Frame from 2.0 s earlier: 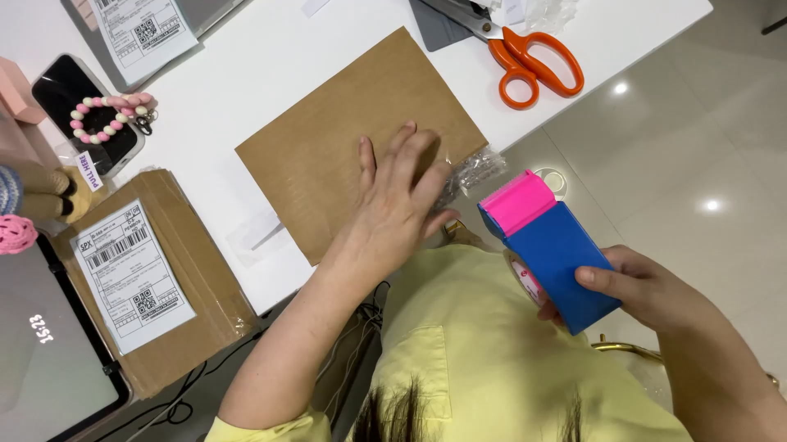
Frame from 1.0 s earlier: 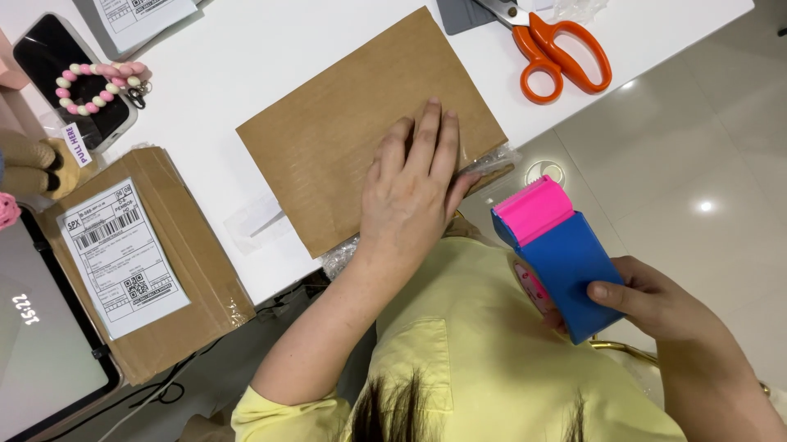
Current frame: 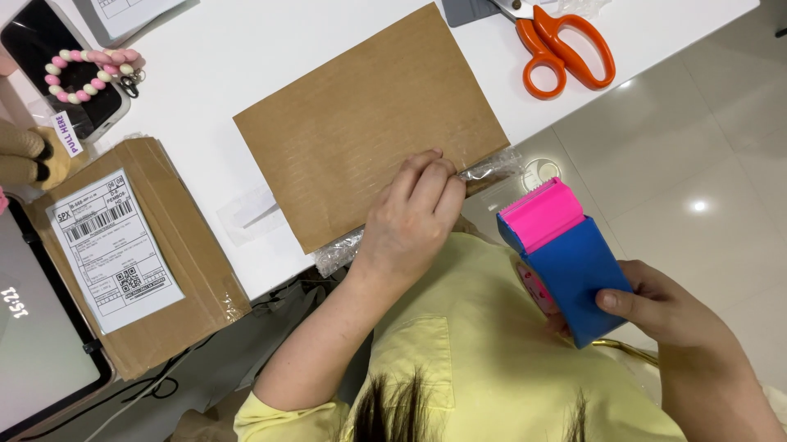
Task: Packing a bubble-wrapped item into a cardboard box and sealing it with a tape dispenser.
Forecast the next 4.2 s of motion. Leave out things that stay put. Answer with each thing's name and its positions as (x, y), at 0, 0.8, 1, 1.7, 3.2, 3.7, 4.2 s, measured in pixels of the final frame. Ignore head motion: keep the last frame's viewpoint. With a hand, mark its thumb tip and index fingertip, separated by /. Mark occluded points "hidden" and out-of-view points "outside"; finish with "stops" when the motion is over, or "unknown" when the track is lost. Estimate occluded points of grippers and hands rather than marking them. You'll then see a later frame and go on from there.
blue and pink tape dispenser: (563, 263) (579, 257) (595, 252) (575, 41) hidden hidden hidden
folded brown cardboard mailer: (370, 128) (377, 125) (374, 129) (337, 89) (279, 46) (319, 93) (319, 93)
bubble-wrapped colorful book: (421, 205) (423, 202) (419, 202) (388, 147) (386, 133) (391, 138) (385, 150)
left hand: (437, 166)/(450, 187) (448, 187)/(463, 176) (456, 206)/(452, 190) (429, 202)/(449, 194) (347, 153)/(298, 89) (345, 154)/(282, 101) (238, 109)/(244, 139)
right hand: (602, 299)/(571, 311) (622, 293)/(583, 309) (649, 297)/(594, 298) (574, 117)/(548, 84) unknown

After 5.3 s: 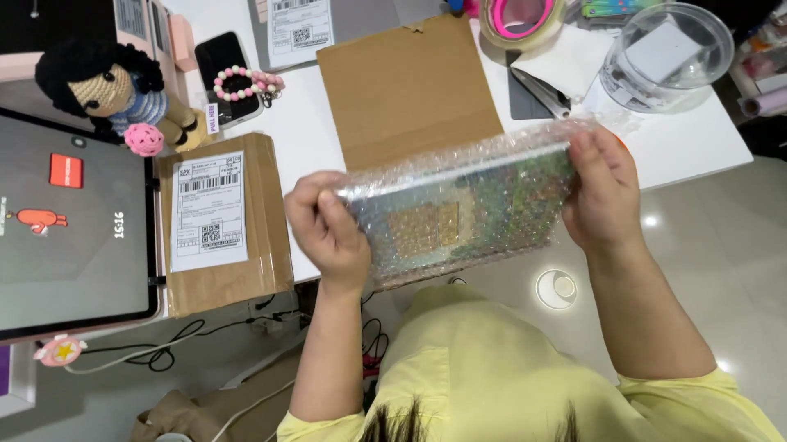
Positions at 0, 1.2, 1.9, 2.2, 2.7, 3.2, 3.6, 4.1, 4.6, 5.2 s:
bubble-wrapped colorful book: (457, 206) (463, 178) (443, 168) (441, 163) (441, 162) (441, 164) (438, 165) (415, 179) (436, 172) (424, 135)
left hand: (324, 191)/(337, 189) (356, 185)/(370, 173) (341, 165)/(349, 169) (351, 163)/(346, 171) (353, 163)/(340, 171) (343, 156)/(337, 171) (337, 146)/(336, 130) (334, 158)/(362, 162) (384, 183)/(385, 158) (340, 104)/(327, 77)
right hand: (580, 136)/(562, 138) (556, 124)/(565, 124) (533, 104)/(541, 109) (536, 126)/(542, 105) (549, 121)/(548, 117) (545, 120)/(550, 122) (547, 100)/(526, 102) (458, 174)/(450, 132) (492, 160)/(488, 119) (521, 46)/(522, 16)

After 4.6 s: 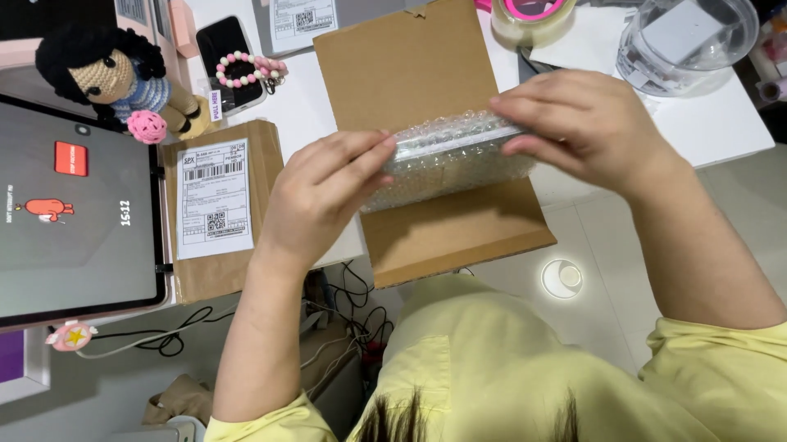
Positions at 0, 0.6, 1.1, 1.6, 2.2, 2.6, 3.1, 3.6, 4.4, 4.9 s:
blue and pink tape dispenser: (529, 12) (529, 12) (529, 12) (529, 12) (529, 12) hidden hidden hidden hidden outside
bubble-wrapped colorful book: (443, 160) (431, 123) (442, 184) (444, 185) (426, 179) (421, 170) (437, 169) stops
left hand: (389, 172)/(391, 146) (345, 90)/(332, 62) (359, 143)/(360, 142) (362, 148)/(348, 146) (468, 285)/(482, 192) (454, 260)/(476, 188) (456, 257)/(476, 188) (457, 247)/(481, 185) (460, 248)/(486, 186) (460, 241)/(490, 180)
right hand: (500, 148)/(497, 105) (533, 29)/outside (494, 95)/(506, 103) (492, 102)/(509, 115) (497, 60)/(512, 36) unknown

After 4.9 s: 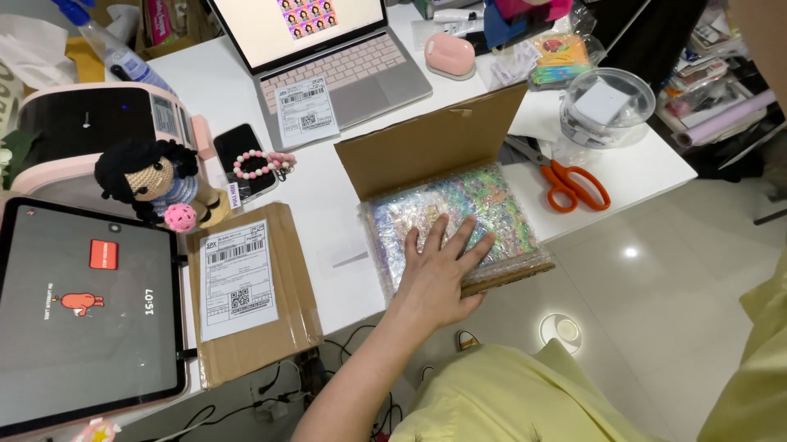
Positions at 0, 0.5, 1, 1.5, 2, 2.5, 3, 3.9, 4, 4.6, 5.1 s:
blue and pink tape dispenser: (523, 12) outside (618, 220) (588, 302) (571, 328) (587, 334) (576, 335) (584, 343) (589, 345) (589, 345) (570, 341)
folded brown cardboard mailer: (433, 169) (433, 169) (433, 169) (492, 187) (504, 191) (515, 177) (532, 165) (529, 169) (527, 172) (522, 175) (533, 168)
left hand: (478, 295)/(493, 237) (491, 279)/(494, 226) (487, 257)/(477, 211) (485, 256)/(464, 246) (482, 262)/(463, 259) (484, 259)/(489, 247) (496, 259)/(495, 258) (509, 266)/(512, 193) (513, 262)/(510, 191) (516, 255)/(515, 196) (509, 255)/(518, 212)
right hand: (591, 61)/(611, 43) outside (620, 236)/(631, 167) (589, 356)/(624, 287) (608, 352)/(593, 370) (626, 361)/(588, 373) (610, 362)/(577, 363) (621, 376)/(592, 399) (625, 381)/(595, 397) (620, 382)/(594, 403) (590, 380)/(568, 385)

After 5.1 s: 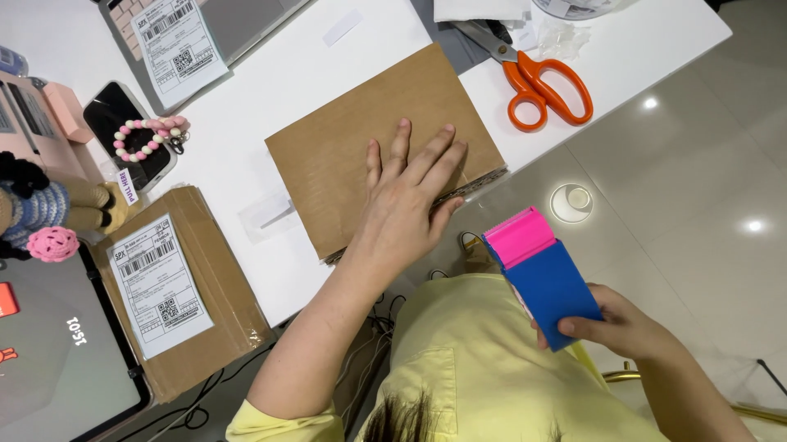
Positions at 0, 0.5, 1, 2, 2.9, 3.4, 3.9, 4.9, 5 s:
blue and pink tape dispenser: (541, 277) (544, 286) (535, 278) (508, 256) (508, 255) (508, 253) (515, 258) (571, 316) (575, 315)
folded brown cardboard mailer: (385, 152) (384, 149) (387, 149) (408, 171) (411, 164) (415, 161) (419, 161) (412, 160) (411, 162)
left hand: (457, 199)/(461, 142) (456, 196)/(459, 143) (454, 201)/(459, 152) (480, 223)/(461, 169) (471, 188)/(462, 189) (474, 180)/(472, 180) (474, 176)/(472, 165) (474, 226)/(485, 186) (474, 226)/(482, 190)
right hand: (558, 326)/(538, 327) (565, 340)/(551, 345) (557, 322)/(536, 326) (513, 281)/(501, 283) (512, 282)/(500, 287) (512, 281)/(500, 288) (521, 278)/(508, 287) (603, 357)/(584, 375) (608, 354)/(579, 371)

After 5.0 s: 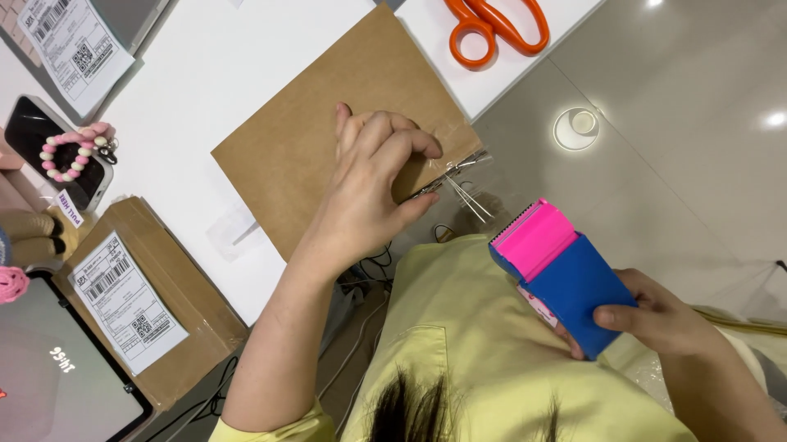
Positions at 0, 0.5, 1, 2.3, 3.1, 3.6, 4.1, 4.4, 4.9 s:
blue and pink tape dispenser: (561, 277) (544, 276) (523, 258) (489, 217) (516, 247) (489, 215) (482, 207) (491, 224) (446, 137)
folded brown cardboard mailer: (347, 139) (345, 141) (345, 142) (344, 141) (343, 141) (342, 138) (344, 143) (339, 154) (251, 150)
left hand: (435, 198)/(434, 158) (430, 195)/(429, 163) (429, 191)/(427, 165) (444, 186)/(425, 119) (434, 184)/(415, 127) (431, 181)/(416, 124) (395, 176)/(417, 132) (378, 202)/(397, 131) (295, 101)/(234, 77)
right hand: (597, 318)/(571, 335) (569, 318)/(553, 328) (539, 297)/(531, 300) (499, 247)/(490, 245) (531, 277)/(544, 278) (503, 244)/(497, 246) (496, 229)/(499, 236) (510, 251)/(513, 265) (471, 162)/(460, 195)

